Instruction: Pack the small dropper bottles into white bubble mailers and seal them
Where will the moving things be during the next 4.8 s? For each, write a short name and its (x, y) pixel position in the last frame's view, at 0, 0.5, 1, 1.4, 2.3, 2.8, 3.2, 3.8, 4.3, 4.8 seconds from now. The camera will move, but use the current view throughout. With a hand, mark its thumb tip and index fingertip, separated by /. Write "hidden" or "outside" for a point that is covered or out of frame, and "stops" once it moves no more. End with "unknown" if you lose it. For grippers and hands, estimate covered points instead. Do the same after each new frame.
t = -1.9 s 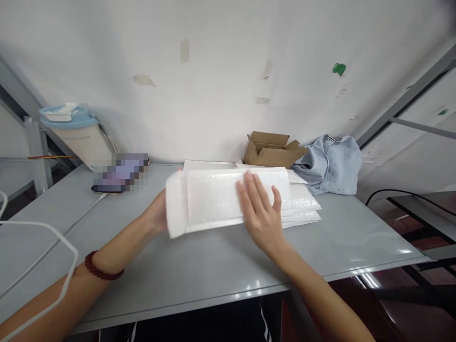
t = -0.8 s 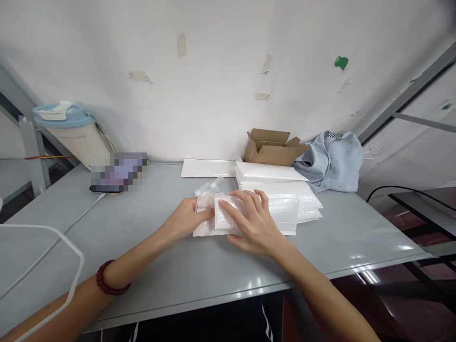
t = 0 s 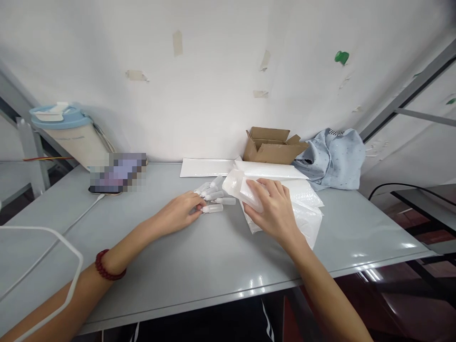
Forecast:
white bubble mailer: (274, 209) (266, 209) (261, 215) (262, 213) (263, 212) (261, 215) (255, 225) (258, 217) (256, 219) (254, 222)
small dropper bottle: (212, 208) (206, 191) (210, 194) (205, 189) (185, 191) (213, 199) hidden hidden hidden hidden
small dropper bottle: hidden hidden hidden hidden hidden hidden (207, 199) (190, 195) (208, 202) hidden
left hand: (202, 210)/(207, 212) (204, 192)/(204, 193) (200, 195)/(210, 194) (196, 189)/(204, 186) (186, 176)/(183, 180) (207, 196)/(205, 201) (222, 210)/(225, 215) (190, 201)/(189, 205) (210, 206)/(205, 203) (209, 202)/(214, 192)
right hand: (249, 201)/(247, 184) (244, 208)/(239, 189) (239, 214)/(233, 193) (239, 211)/(236, 189) (241, 209)/(238, 189) (238, 215)/(232, 194) (232, 224)/(222, 206) (236, 214)/(231, 195) (233, 220)/(227, 200) (232, 222)/(223, 202)

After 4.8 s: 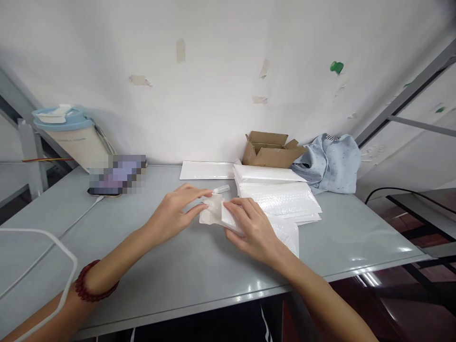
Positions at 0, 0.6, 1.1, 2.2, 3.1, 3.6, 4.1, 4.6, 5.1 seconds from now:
white bubble mailer: (253, 224) (254, 225) (253, 226) (226, 254) (223, 275) (248, 276) (266, 187) (281, 193) (282, 192)
left hand: (209, 205)/(214, 194) (209, 201)/(215, 209) (211, 199)/(221, 213) (202, 189)/(202, 176) (210, 210)/(213, 207) (199, 210)/(212, 200) (222, 195)/(220, 201) (255, 191)/(249, 198) (203, 181)/(210, 175)
right hand: (231, 225)/(223, 205) (231, 224)/(224, 205) (231, 226)/(222, 208) (225, 228)/(224, 217) (232, 213)/(228, 204) (238, 209)/(235, 207) (226, 222)/(222, 233) (215, 256)/(210, 256) (219, 248)/(211, 246)

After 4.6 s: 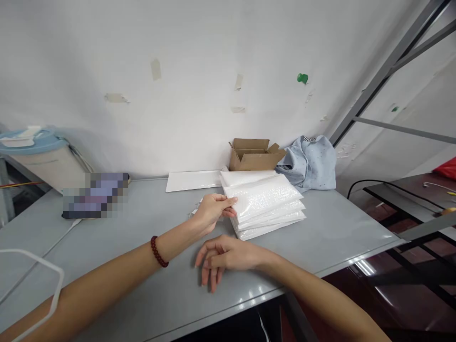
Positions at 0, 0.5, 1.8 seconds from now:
white bubble mailer: (197, 181) (199, 180) (164, 220)
left hand: (240, 197)/(235, 205) (191, 192)/(197, 185) unknown
right hand: (202, 269)/(198, 269) (206, 260)/(198, 259) (224, 229)/(204, 211)

